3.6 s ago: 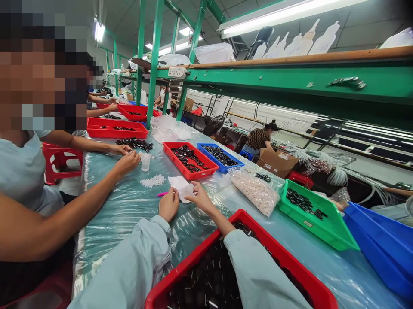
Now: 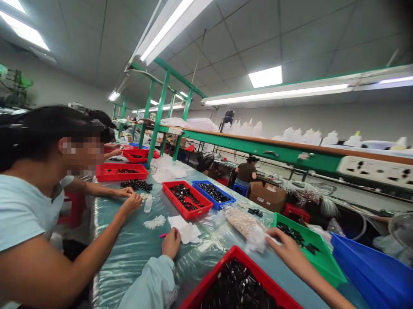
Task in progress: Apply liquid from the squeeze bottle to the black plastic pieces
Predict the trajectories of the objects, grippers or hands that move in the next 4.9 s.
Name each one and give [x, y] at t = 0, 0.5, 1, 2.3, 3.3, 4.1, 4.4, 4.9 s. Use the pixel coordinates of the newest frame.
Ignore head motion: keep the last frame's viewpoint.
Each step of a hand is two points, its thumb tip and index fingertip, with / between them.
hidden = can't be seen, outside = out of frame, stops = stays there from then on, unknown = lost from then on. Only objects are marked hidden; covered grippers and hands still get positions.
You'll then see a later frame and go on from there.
small translucent squeeze bottle: [259, 236] [193, 229] [189, 231] stops
right hand: [262, 233]/[266, 237] [191, 222]/[191, 225] [188, 225]/[187, 228] stops

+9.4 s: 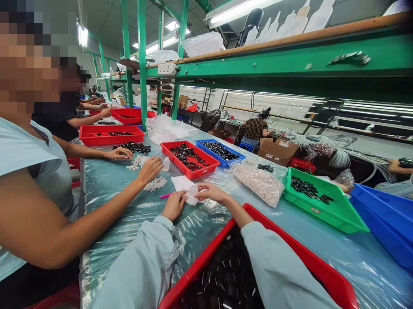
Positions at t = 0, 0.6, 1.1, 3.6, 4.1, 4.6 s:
right hand: [192, 193]/[192, 191] [195, 185]/[194, 183] [193, 189]/[193, 188] unknown

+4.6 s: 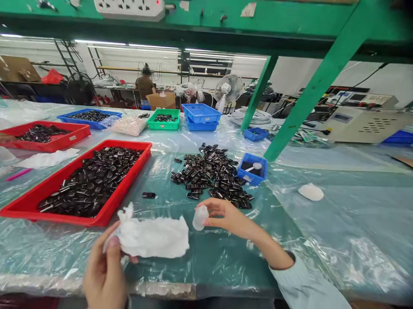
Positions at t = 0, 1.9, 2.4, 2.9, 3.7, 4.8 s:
small translucent squeeze bottle: [201, 217] [205, 222] [207, 223] [203, 223] stops
white tissue with blue spot: [152, 235] [175, 242] [183, 232] [189, 224] [196, 219] [194, 213]
left hand: [123, 238]/[125, 226] [176, 248]/[164, 227] unknown
right hand: [201, 222]/[197, 210] [200, 228]/[211, 215] [205, 230]/[207, 217] [203, 229]/[199, 216] [201, 232]/[202, 220] [203, 229]/[197, 216]

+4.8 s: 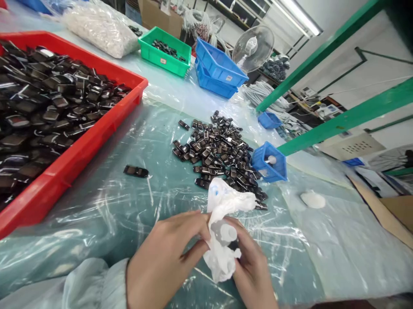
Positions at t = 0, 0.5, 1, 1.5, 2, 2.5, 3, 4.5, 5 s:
small translucent squeeze bottle: [223, 233] [219, 232] [205, 229] [214, 231] hidden hidden hidden hidden hidden
white tissue with blue spot: [221, 225] [234, 228] [236, 233] [242, 236] [247, 256] [240, 259] [232, 252] [227, 249] [225, 242]
left hand: [202, 232]/[209, 242] [209, 244]/[213, 243] [216, 237]/[212, 214] [224, 235]/[236, 233] [226, 245]/[253, 230] [238, 256]/[247, 251] [236, 235]/[222, 199] [213, 225]/[214, 228] [214, 232]/[214, 223]
right hand: [222, 241]/[216, 221] [219, 243]/[218, 224] [216, 245]/[211, 214] [222, 242]/[217, 225] [217, 244]/[214, 227] [213, 241]/[213, 233] [214, 240]/[213, 221] [213, 240]/[213, 221] [213, 238]/[213, 218]

